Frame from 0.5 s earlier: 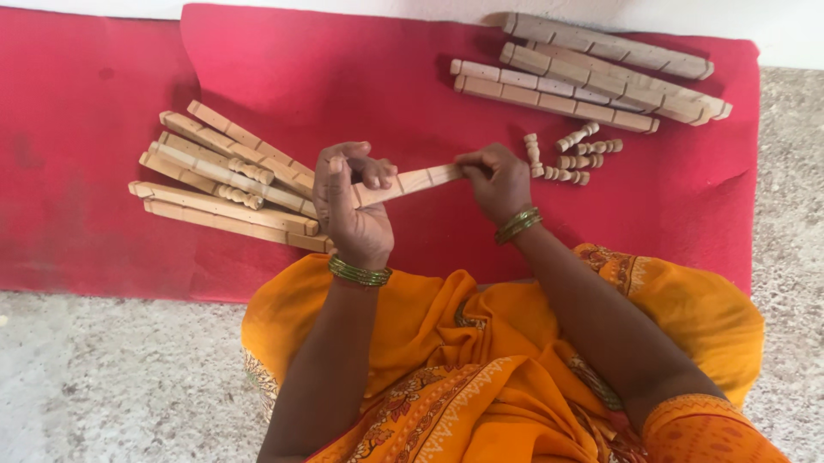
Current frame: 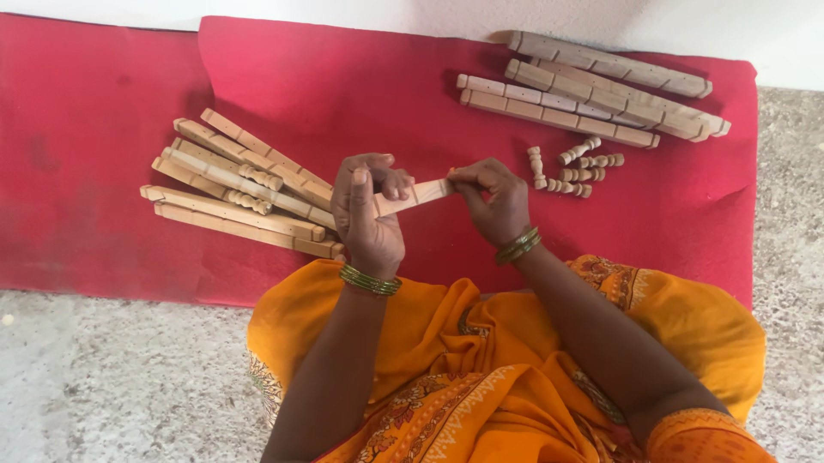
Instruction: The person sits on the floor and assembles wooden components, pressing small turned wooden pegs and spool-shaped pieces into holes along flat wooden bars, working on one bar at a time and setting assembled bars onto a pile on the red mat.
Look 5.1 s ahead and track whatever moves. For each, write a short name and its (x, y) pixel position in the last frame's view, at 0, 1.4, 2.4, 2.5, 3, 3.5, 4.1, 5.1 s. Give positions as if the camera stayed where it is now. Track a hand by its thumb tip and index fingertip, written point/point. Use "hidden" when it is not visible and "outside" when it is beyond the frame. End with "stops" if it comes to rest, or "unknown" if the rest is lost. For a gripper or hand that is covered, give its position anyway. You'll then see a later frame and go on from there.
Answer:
long notched light wooden bar: (403, 198) (424, 164) (411, 197) (408, 198) (412, 197) (413, 197) (410, 198) (424, 195)
left hand: (358, 171)/(386, 169) (379, 157)/(368, 130) (325, 171)/(362, 191) (326, 170)/(363, 191) (330, 170)/(366, 190) (330, 169)/(367, 190) (333, 171)/(369, 190) (360, 172)/(390, 142)
right hand: (461, 179)/(456, 177) (509, 189)/(508, 176) (486, 190)/(483, 185) (483, 191)/(480, 186) (488, 190)/(485, 183) (487, 189)/(485, 183) (481, 190)/(478, 184) (412, 204)/(405, 194)

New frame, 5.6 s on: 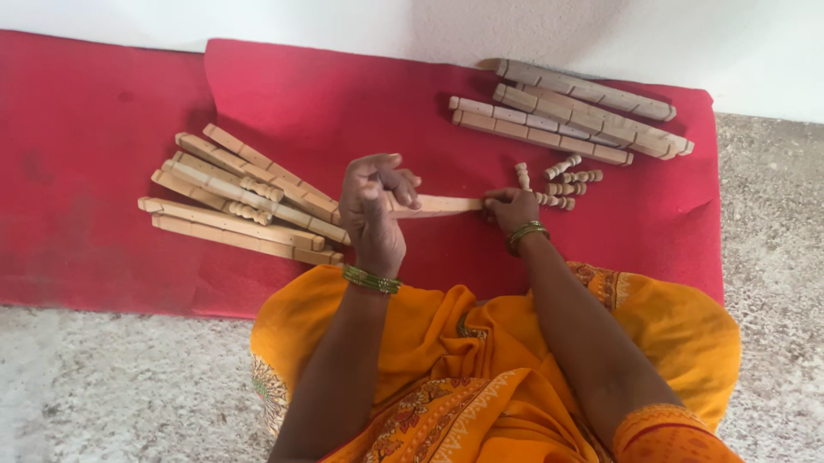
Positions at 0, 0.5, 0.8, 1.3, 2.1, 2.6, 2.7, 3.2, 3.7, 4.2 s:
long notched light wooden bar: (425, 206) (415, 196) (414, 206) (404, 214) stops
left hand: (366, 185)/(395, 159) (377, 175)/(390, 175) (374, 179)/(389, 205) (344, 182)/(366, 210) (338, 175)/(362, 204) (340, 174)/(365, 205) (341, 175)/(365, 203) (347, 179)/(371, 205) stops
right hand: (485, 198)/(483, 192) (477, 191)/(477, 186) (476, 195)/(473, 189) (467, 203)/(464, 197) (463, 205)/(460, 200) (460, 205)/(457, 199) (464, 206)/(461, 201) (449, 207)/(447, 202) (450, 212)/(447, 206) (455, 211)/(453, 206)

